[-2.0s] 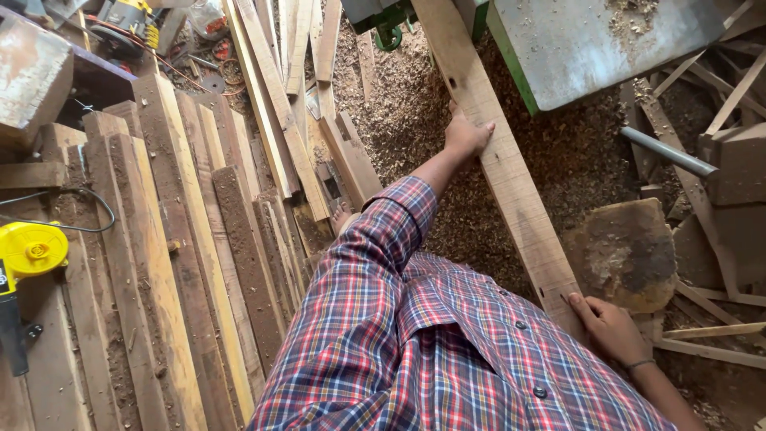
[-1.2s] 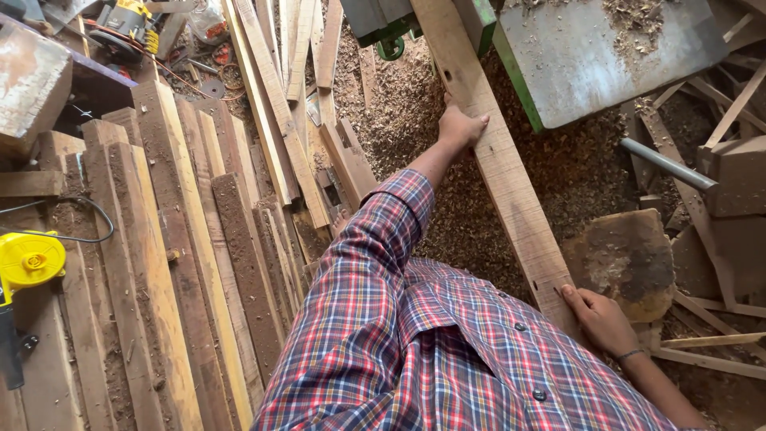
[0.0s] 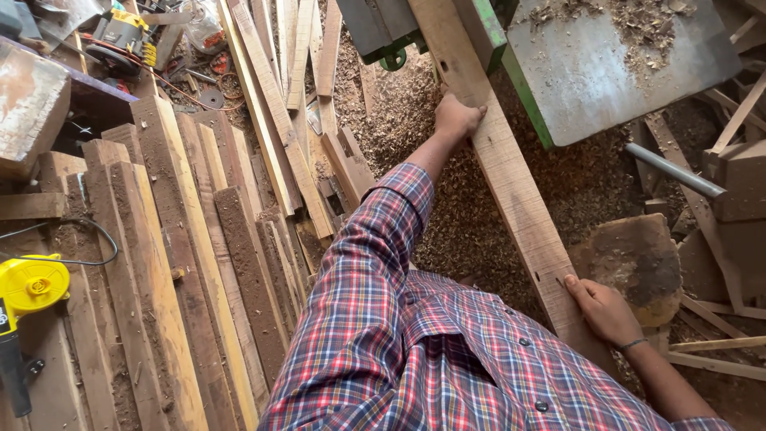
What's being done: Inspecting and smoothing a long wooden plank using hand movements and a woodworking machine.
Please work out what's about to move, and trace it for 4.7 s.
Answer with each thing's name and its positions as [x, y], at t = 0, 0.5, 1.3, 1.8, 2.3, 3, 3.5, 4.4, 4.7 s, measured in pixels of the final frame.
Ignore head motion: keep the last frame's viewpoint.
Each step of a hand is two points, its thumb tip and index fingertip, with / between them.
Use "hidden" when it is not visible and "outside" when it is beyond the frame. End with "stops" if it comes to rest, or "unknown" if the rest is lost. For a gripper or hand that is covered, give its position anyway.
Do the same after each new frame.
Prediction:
long wooden plank: [498, 156] [496, 149] [496, 139] [505, 164] [509, 196] [538, 158] [596, 274] [458, 228] [288, 141]
left hand: [486, 108]/[461, 103] [482, 101]/[459, 94] [478, 89]/[456, 84] [494, 133]/[469, 123] [532, 213]/[533, 213] [495, 256]/[471, 247] [466, 267]/[465, 235] [425, 266]/[388, 221] [246, 213]/[165, 159]
right hand: [571, 279]/[573, 301] [569, 271]/[571, 291] [562, 258]/[565, 283] [575, 303]/[576, 318] unknown

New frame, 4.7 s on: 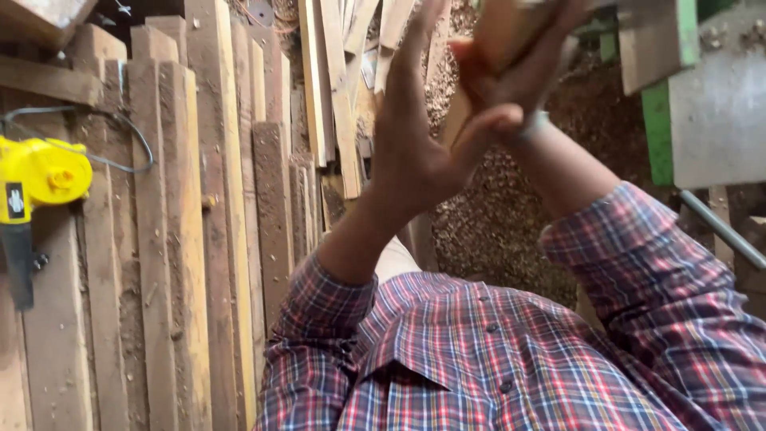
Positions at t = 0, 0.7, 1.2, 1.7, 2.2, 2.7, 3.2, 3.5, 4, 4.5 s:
long wooden plank: [493, 48] outside outside [392, 30] [395, 174] [430, 220] [379, 162] [354, 92] [355, 33] [355, 33]
left hand: [504, 124]/[423, 14] outside outside [418, 3]/outside [326, 144]/[343, 148] [381, 243]/[390, 241] [329, 306]/[337, 297] [351, 206]/[343, 218] [387, 323]/[378, 330] [397, 212]/[359, 200]
right hand: [475, 46]/outside outside [374, 26]/outside [390, 99]/[400, 63] [429, 182]/[416, 148] [442, 205]/[432, 220] [395, 128]/[393, 139] [363, 47]/[365, 55] [505, 217]/[505, 213] [482, 174]/[474, 187]

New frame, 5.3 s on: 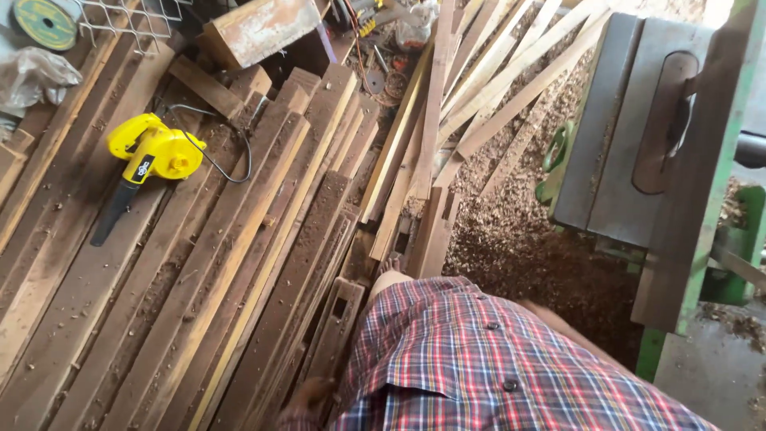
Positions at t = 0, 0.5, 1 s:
left hand: [353, 267]/[347, 265] [339, 296]/[334, 285] [326, 329]/[316, 325]
right hand: [502, 299]/[510, 296] [510, 293]/[515, 290] [516, 332]/[523, 334]

